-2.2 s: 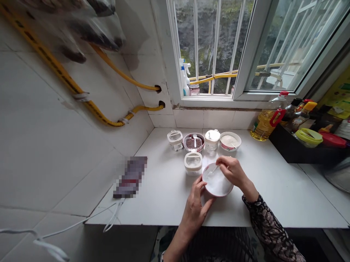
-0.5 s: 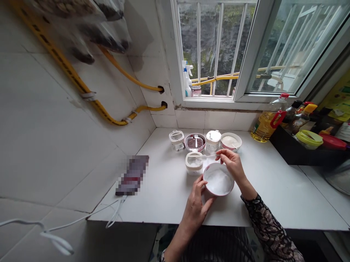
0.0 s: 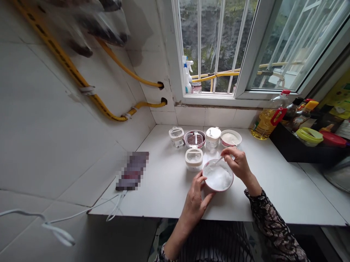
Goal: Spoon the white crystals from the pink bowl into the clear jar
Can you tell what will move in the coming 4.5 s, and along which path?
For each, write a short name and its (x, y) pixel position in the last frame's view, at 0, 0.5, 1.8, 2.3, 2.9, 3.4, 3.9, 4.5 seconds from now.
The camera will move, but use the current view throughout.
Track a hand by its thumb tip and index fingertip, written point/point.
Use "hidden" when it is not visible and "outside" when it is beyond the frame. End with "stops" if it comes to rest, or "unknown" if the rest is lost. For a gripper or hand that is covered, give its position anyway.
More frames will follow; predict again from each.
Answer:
small white plastic spoon: (218, 161) (216, 168) (215, 160) (210, 153) (215, 169) (217, 168) (214, 158) (201, 158)
right hand: (224, 155)/(219, 158) (220, 162)/(217, 166) (222, 154)/(219, 156) (220, 153)/(214, 155) (220, 163)/(216, 168) (224, 161)/(220, 165) (222, 153)/(219, 153) (209, 156)/(201, 159)

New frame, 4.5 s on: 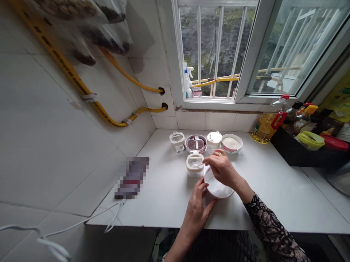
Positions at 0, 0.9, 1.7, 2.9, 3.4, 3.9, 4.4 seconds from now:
small white plastic spoon: (202, 164) (217, 164) (218, 175) (220, 172) (204, 163) (219, 170) (218, 175)
right hand: (210, 161)/(202, 164) (224, 157)/(220, 161) (223, 169)/(219, 175) (228, 164)/(225, 166) (213, 163)/(206, 165) (227, 163)/(223, 166) (224, 168)/(220, 172)

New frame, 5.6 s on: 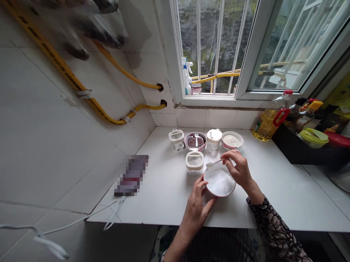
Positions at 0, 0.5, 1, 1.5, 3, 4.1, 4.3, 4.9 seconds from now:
small white plastic spoon: (215, 162) (214, 173) (219, 169) (212, 157) (221, 170) (216, 162) (224, 164) (223, 170)
right hand: (224, 158)/(219, 160) (221, 167)/(217, 171) (228, 162)/(224, 164) (221, 155)/(217, 155) (228, 163)/(225, 166) (226, 157)/(221, 160) (229, 161)/(225, 166) (227, 164)/(225, 170)

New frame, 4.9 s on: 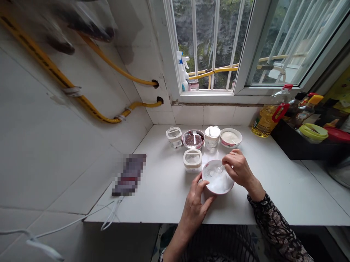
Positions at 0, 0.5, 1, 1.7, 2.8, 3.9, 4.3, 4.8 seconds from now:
small white plastic spoon: (221, 167) (221, 166) (219, 167) (218, 167) (213, 168) (200, 157) (222, 161) (214, 167)
left hand: (209, 194)/(209, 183) (209, 194)/(209, 182) (210, 194)/(209, 182) (210, 193)/(204, 176) (210, 194)/(209, 183) stops
right hand: (225, 161)/(223, 168) (226, 159)/(224, 166) (226, 160)/(222, 166) (224, 161)/(221, 165) (219, 163)/(216, 168) (211, 156)/(205, 159) (227, 156)/(223, 161) (220, 161)/(216, 166)

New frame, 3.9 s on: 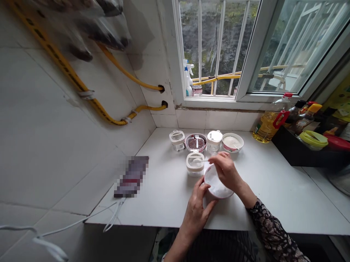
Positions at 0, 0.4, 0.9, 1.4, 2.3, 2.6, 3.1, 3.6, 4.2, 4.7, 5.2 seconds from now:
small white plastic spoon: (203, 161) (224, 165) (216, 171) (219, 169) (212, 158) (220, 170) (218, 171) (214, 174) (217, 162) (209, 158) (217, 174)
right hand: (214, 160)/(208, 163) (229, 161)/(226, 166) (222, 166)/(218, 170) (229, 163)/(225, 165) (222, 159)/(216, 161) (224, 165)/(221, 170) (226, 164)/(222, 168) (221, 167)/(218, 172) (227, 158)/(223, 159) (220, 158)/(214, 160) (221, 169)/(218, 174)

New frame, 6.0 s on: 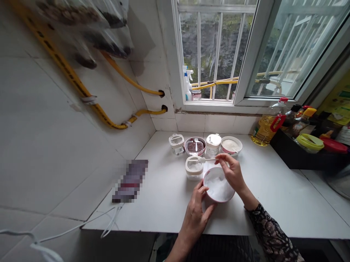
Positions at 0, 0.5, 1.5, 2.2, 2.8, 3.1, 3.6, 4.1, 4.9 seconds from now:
small white plastic spoon: (208, 159) (219, 169) (217, 175) (218, 172) (209, 162) (221, 173) (213, 178) (217, 177) (203, 166)
right hand: (219, 159)/(214, 160) (226, 163)/(222, 166) (223, 169)/(219, 173) (226, 165)/(222, 167) (219, 162)/(213, 164) (223, 168)/(220, 172) (219, 173)/(216, 177) (224, 170)/(220, 175) (211, 164)/(205, 167)

